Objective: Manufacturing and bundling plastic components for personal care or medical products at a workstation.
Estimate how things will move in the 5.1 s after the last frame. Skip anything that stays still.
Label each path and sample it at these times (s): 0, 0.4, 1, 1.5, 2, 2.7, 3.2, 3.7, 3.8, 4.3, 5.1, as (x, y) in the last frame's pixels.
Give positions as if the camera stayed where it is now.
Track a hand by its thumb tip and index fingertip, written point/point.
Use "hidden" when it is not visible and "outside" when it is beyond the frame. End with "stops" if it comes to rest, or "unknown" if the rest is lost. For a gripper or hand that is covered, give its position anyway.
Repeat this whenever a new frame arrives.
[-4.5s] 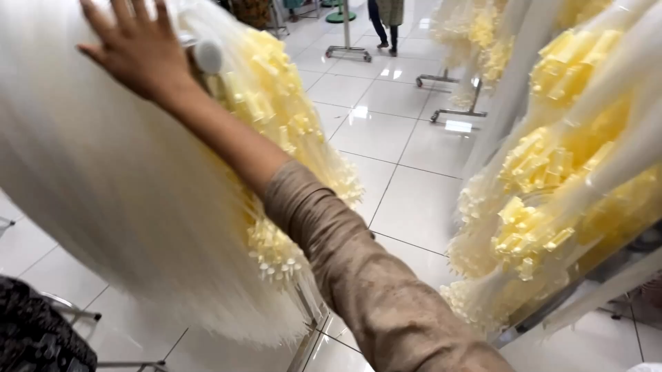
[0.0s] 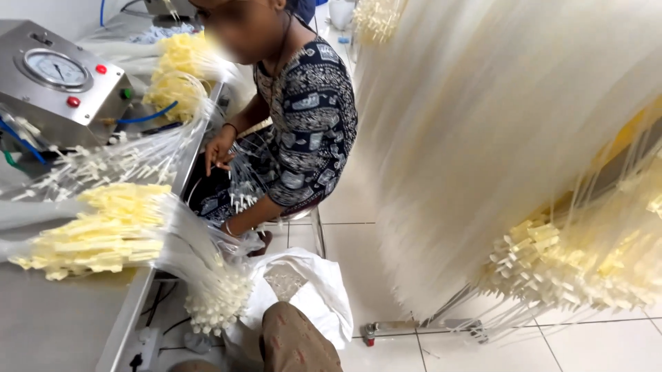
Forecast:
bundle of clear tubes with yellow clamps: (93, 240) (93, 240) (120, 237) (110, 263) (132, 288) (76, 302) (99, 290) (94, 288) (89, 296) (118, 314) (110, 370)

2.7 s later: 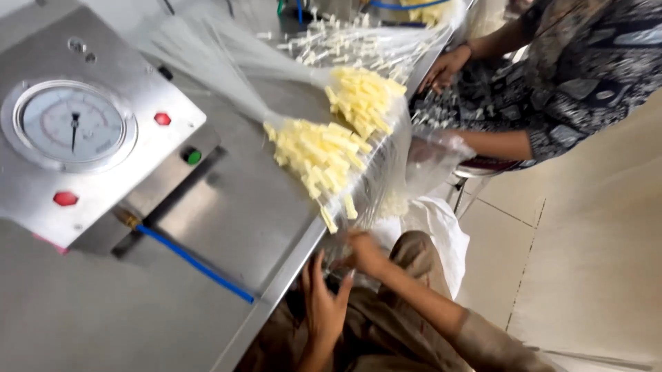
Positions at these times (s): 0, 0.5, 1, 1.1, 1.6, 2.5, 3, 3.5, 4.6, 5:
bundle of clear tubes with yellow clamps: (319, 157) (321, 157) (318, 155) (316, 158) (326, 182) (310, 222) (308, 236) (317, 217) (425, 175) (393, 159)
bundle of clear tubes with yellow clamps: (366, 99) (366, 99) (366, 99) (366, 99) (366, 99) (366, 99) (368, 141) (372, 136) (363, 112) (363, 112)
left hand: (348, 279)/(324, 260) (304, 270)/(296, 269) (328, 282)/(293, 264) (330, 276)/(292, 264) (310, 274)/(300, 274) (357, 285)/(352, 272) (361, 298)/(356, 283) (375, 311)/(373, 302) (336, 290)/(339, 262) (289, 308)/(291, 291)
right hand: (340, 261)/(339, 240) (367, 244)/(355, 208) (384, 254)/(374, 244) (372, 219)/(364, 205) (391, 280)/(367, 249) (378, 295)/(365, 275) (361, 240)/(355, 218) (410, 297)/(400, 268) (464, 145)/(461, 142) (346, 179)/(347, 168)

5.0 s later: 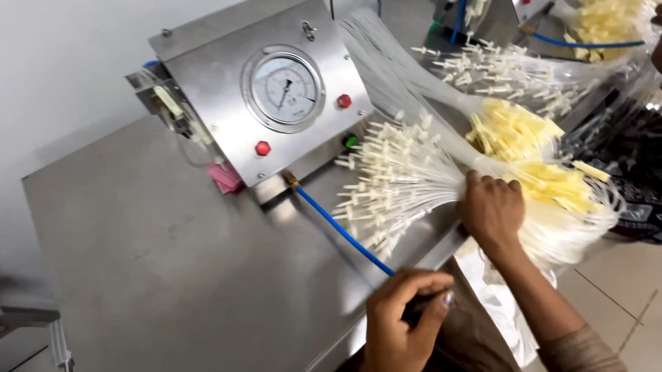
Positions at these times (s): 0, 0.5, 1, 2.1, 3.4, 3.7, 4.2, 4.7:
bundle of clear tubes with yellow clamps: (553, 188) (547, 186) (525, 206) (554, 211) (543, 211) (550, 213) (580, 222) (562, 220)
handful of clear tubes with white spikes: hidden hidden hidden hidden (427, 189) (482, 172) (578, 198) outside
left hand: (448, 291)/(447, 277) (436, 193)/(448, 182) (434, 213)/(463, 182) (423, 236)/(438, 181) (383, 172)/(362, 149) (426, 235)/(445, 193) (428, 216)/(452, 189) (444, 243)/(456, 174)
right hand: (477, 195)/(481, 185) (483, 199)/(487, 179) (528, 195)/(530, 177) (536, 171)/(525, 125) (424, 212)/(428, 210) (464, 194)/(458, 195) outside outside

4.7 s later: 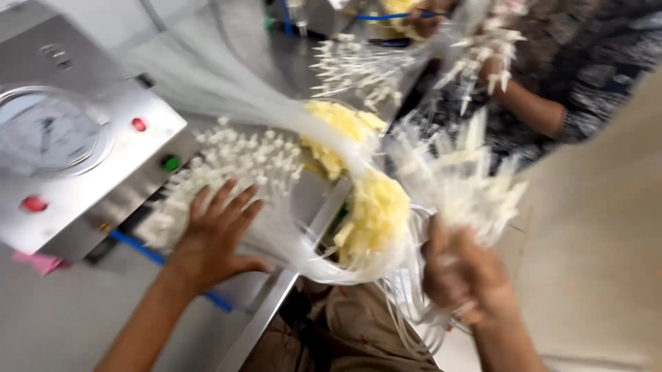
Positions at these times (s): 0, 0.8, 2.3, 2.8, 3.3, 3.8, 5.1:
bundle of clear tubes with yellow clamps: (374, 215) (322, 243) stops
handful of clear tubes with white spikes: (460, 207) (294, 252) (291, 266) (276, 256) (259, 260) (271, 258) (296, 241)
blue air hose: (165, 263) (165, 263) (165, 263) (154, 270) stops
left hand: (276, 278)/(269, 202) (252, 255)/(253, 216) outside (215, 262)/(217, 262) (227, 270)/(223, 266) (220, 269)/(217, 267) (214, 270)/(212, 271)
right hand: (479, 231)/(444, 247) (296, 288)/(287, 278) (288, 287)/(278, 287) (267, 282)/(262, 287) (250, 282)/(255, 288) (263, 271)/(259, 277) (279, 280)/(275, 270)

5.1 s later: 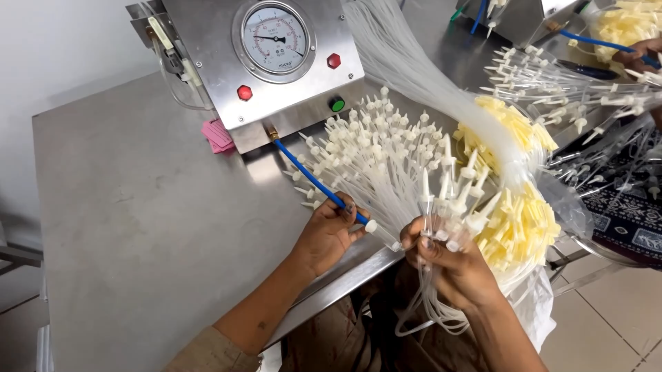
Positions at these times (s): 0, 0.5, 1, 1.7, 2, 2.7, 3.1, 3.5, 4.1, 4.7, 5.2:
handful of clear tubes with white spikes: (450, 217) (467, 269) (448, 239) (437, 223) (468, 235) (469, 231) (447, 233) (415, 224) (403, 201) (465, 229) (456, 219)
right hand: (417, 244)/(415, 234) (435, 306)/(432, 282) (409, 257)/(404, 246) (417, 243)/(411, 239) (433, 270)/(427, 250) (422, 260)/(424, 252) (436, 261)/(417, 255) (398, 248)/(399, 264) (380, 220)/(378, 222) (441, 267)/(427, 244) (425, 248)/(424, 242)

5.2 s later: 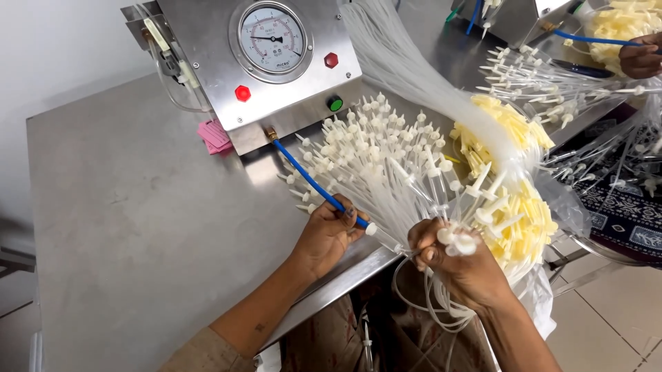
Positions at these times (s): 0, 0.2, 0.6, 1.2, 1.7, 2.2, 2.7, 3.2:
handful of clear tubes with white spikes: (455, 222) (449, 220) (471, 249) (412, 220) (417, 218) (456, 228) (456, 225) (465, 234)
left hand: (353, 211)/(348, 210) (354, 210)/(349, 209) (356, 214)/(350, 211) (359, 211)/(354, 209) (360, 212)/(355, 208) (361, 215)/(356, 210) (364, 215)/(358, 211) (360, 204)/(363, 211)
right hand: (424, 251)/(423, 245) (417, 247)/(417, 247) (432, 274)/(435, 270) (393, 242)/(382, 230) (399, 219)/(395, 225) (435, 272)/(432, 246) (426, 262)/(428, 249) (457, 268)/(441, 240)

